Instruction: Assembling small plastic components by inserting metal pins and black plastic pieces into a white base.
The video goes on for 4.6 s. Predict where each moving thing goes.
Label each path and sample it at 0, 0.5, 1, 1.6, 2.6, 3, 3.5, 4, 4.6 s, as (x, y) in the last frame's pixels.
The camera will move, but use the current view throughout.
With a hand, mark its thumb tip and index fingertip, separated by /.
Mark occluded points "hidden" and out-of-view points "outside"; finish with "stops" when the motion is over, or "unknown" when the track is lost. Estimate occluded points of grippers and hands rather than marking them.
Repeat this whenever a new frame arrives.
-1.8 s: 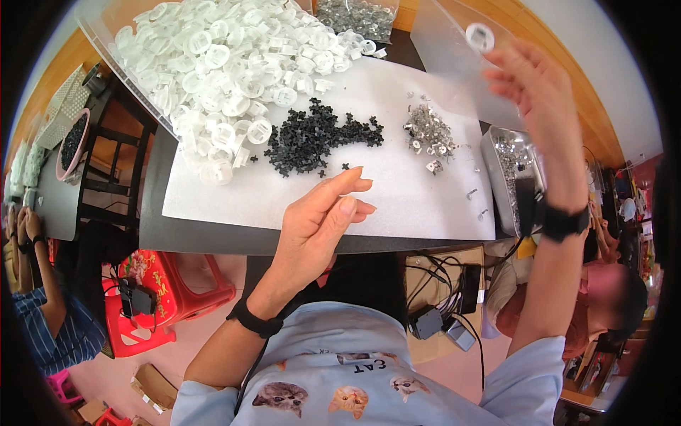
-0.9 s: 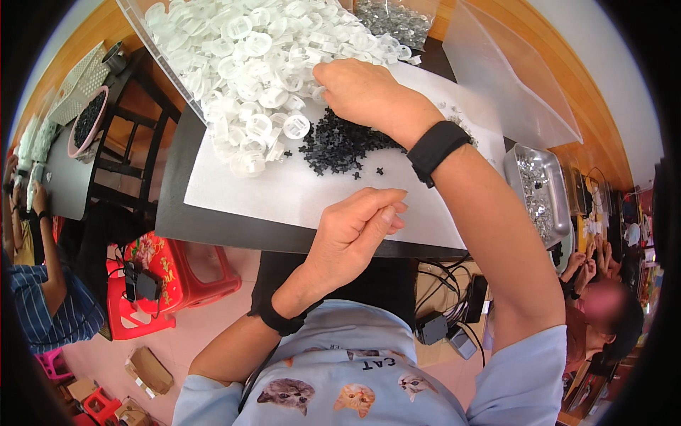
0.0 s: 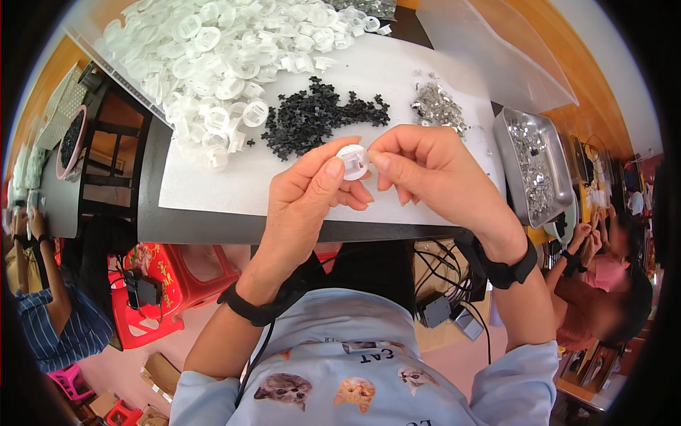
left hand: (332, 159)/(359, 145) (340, 166)/(353, 148) (336, 167)/(349, 155) stops
right hand: (377, 155)/(377, 172) (380, 146)/(381, 160) (426, 143)/(423, 148) (444, 131)/(438, 124) (431, 139)/(421, 136) (433, 139)/(425, 135) (420, 144)/(427, 147) (425, 151)/(416, 148) (427, 147)/(425, 146)

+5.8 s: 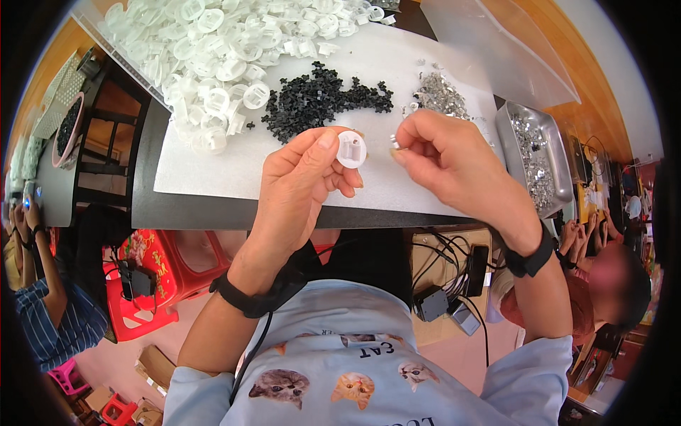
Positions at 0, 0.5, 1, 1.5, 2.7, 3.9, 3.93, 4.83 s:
small metal contact clip: (394, 141) (356, 150) (354, 153) (350, 149) hidden (342, 156) (343, 156) (350, 167)
left hand: (326, 133)/(354, 135) (331, 137)/(352, 134) (328, 137)/(351, 136) (324, 137)/(347, 134) (336, 152)/(350, 136) (322, 146)/(344, 134) (322, 146)/(344, 135) (338, 154)/(354, 144)
right hand: (406, 157)/(413, 150) (371, 156)/(373, 155) (373, 163)/(363, 150) (385, 180)/(363, 156) (358, 158)/(357, 165) (366, 184)/(358, 170) (367, 184)/(358, 169) (364, 168)/(364, 174)

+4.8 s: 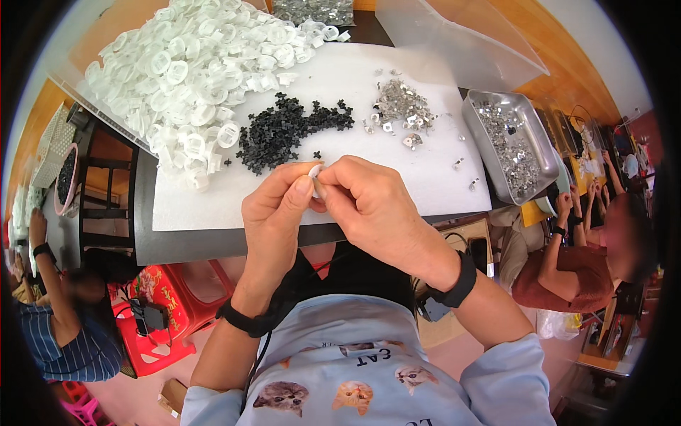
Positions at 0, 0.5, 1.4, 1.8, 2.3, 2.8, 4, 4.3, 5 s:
round white plastic base: (316, 179) (324, 189) (283, 185) (292, 184) (305, 183) (305, 191) (302, 191) (297, 191) (305, 185)
small metal contact clip: (317, 186) (322, 191) (282, 187) (291, 186) (304, 186) (304, 193) (301, 193) (296, 192) (304, 188)
small black plastic piece: hidden hidden hidden (325, 154) (347, 160) (307, 177) hidden hidden (297, 183)
left hand: (303, 177)/(319, 165) (306, 183)/(327, 177) (254, 176)/(282, 169) (265, 173)/(293, 168) (281, 165)/(309, 174) (280, 158)/(311, 187) (277, 162)/(309, 182) (273, 160)/(302, 189) (281, 166)/(312, 178)
right hand: (330, 185)/(331, 191) (376, 134)/(362, 130) (339, 153)/(328, 148) (341, 156)/(330, 150) (349, 154)/(353, 160) (313, 170)/(326, 178) (304, 178)/(312, 172) (299, 180)/(308, 173) (303, 171)/(320, 175)

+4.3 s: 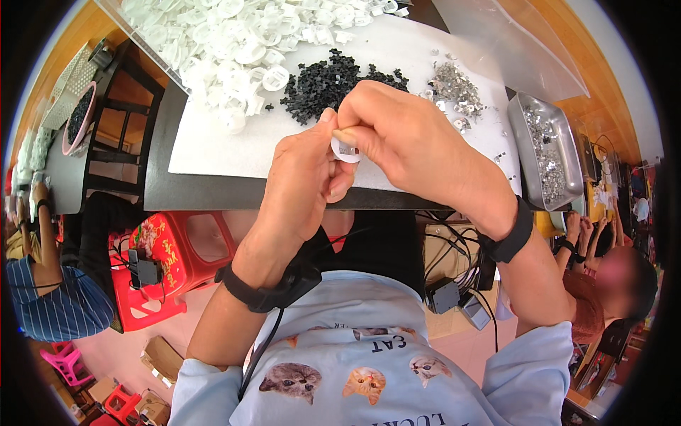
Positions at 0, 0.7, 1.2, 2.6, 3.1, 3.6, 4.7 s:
round white plastic base: (346, 147) (356, 142) (357, 144) (356, 150) (354, 144) (367, 136) (527, 2)
small black plastic piece: hidden (348, 138) (350, 144) (352, 144) (357, 140) (362, 135) outside
left hand: (325, 109)/(351, 146) (333, 118)/(361, 137) (337, 124)/(361, 132) (345, 151)/(368, 138) (345, 152)/(363, 133) (359, 148)/(370, 119) (386, 151)/(386, 113)
right hand: (353, 135)/(364, 129) (361, 125)/(375, 134) (362, 146)/(374, 142) (367, 147)/(375, 152) (360, 149)/(373, 149) (378, 146)/(384, 137) (537, 14)/(530, 19)

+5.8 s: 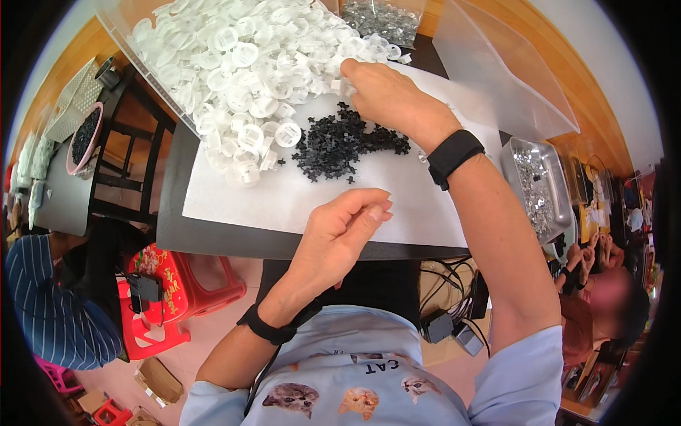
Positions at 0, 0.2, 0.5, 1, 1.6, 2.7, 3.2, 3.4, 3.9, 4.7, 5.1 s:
round white plastic base: hidden (351, 81) (360, 116) (378, 195) (379, 200) (398, 195) (395, 189) (393, 188) (388, 186) (390, 197) (394, 196)
small metal contact clip: hidden hidden hidden hidden (429, 154) (429, 154) (433, 153) (422, 150) (427, 151) (392, 201) (393, 199)
left hand: (381, 209)/(389, 200) (374, 202)/(384, 189) (348, 157)/(367, 152) (362, 156)/(401, 166) (379, 188)/(389, 177) (392, 201)/(397, 180) (387, 190)/(397, 180) (385, 187)/(396, 177) (371, 180)/(390, 174) (373, 180)/(393, 189) (377, 184)/(397, 188)
right hand: (365, 92)/(351, 77) (376, 93)/(360, 78) (372, 173)/(365, 144) (407, 184)/(409, 188) (399, 201)/(410, 215) (429, 193)/(430, 207) (451, 153)/(442, 152) (438, 154)/(430, 153) (439, 155)/(443, 157) (410, 221)/(406, 207) (413, 224)/(407, 204)

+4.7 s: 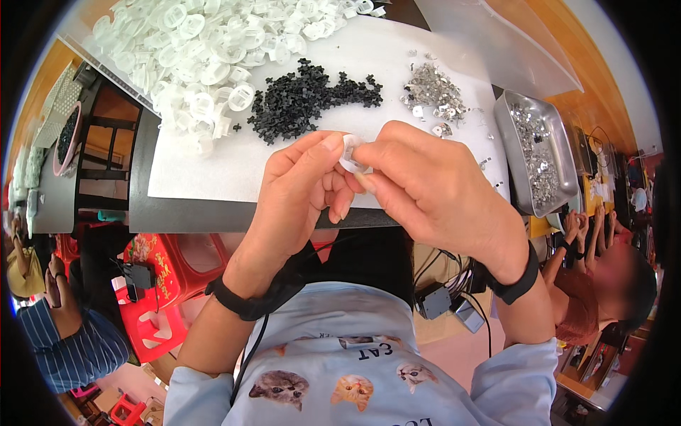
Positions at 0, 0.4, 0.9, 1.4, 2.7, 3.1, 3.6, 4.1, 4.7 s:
round white plastic base: (354, 154) (359, 153) (360, 154) (359, 150) (366, 172) (362, 166) (361, 166) (363, 169) (379, 200)
small metal contact clip: (354, 159) (358, 157) (356, 157) hidden (362, 173) (359, 168) (358, 168) (360, 171) hidden
left hand: (330, 136)/(358, 146) (336, 140)/(363, 144) (341, 148)/(366, 138) (347, 153)/(358, 132) (343, 164)/(369, 153) (341, 157)/(368, 149) (342, 160)/(366, 147) (347, 165)/(370, 152) (365, 189)/(386, 188)
right hand: (379, 182)/(372, 165) (385, 186)/(374, 161) (376, 176)/(377, 172) (371, 164)/(379, 170) (372, 182)/(373, 171) (370, 178)/(372, 172) (364, 175)/(368, 174) (365, 175)/(370, 171) (372, 112)/(357, 112)

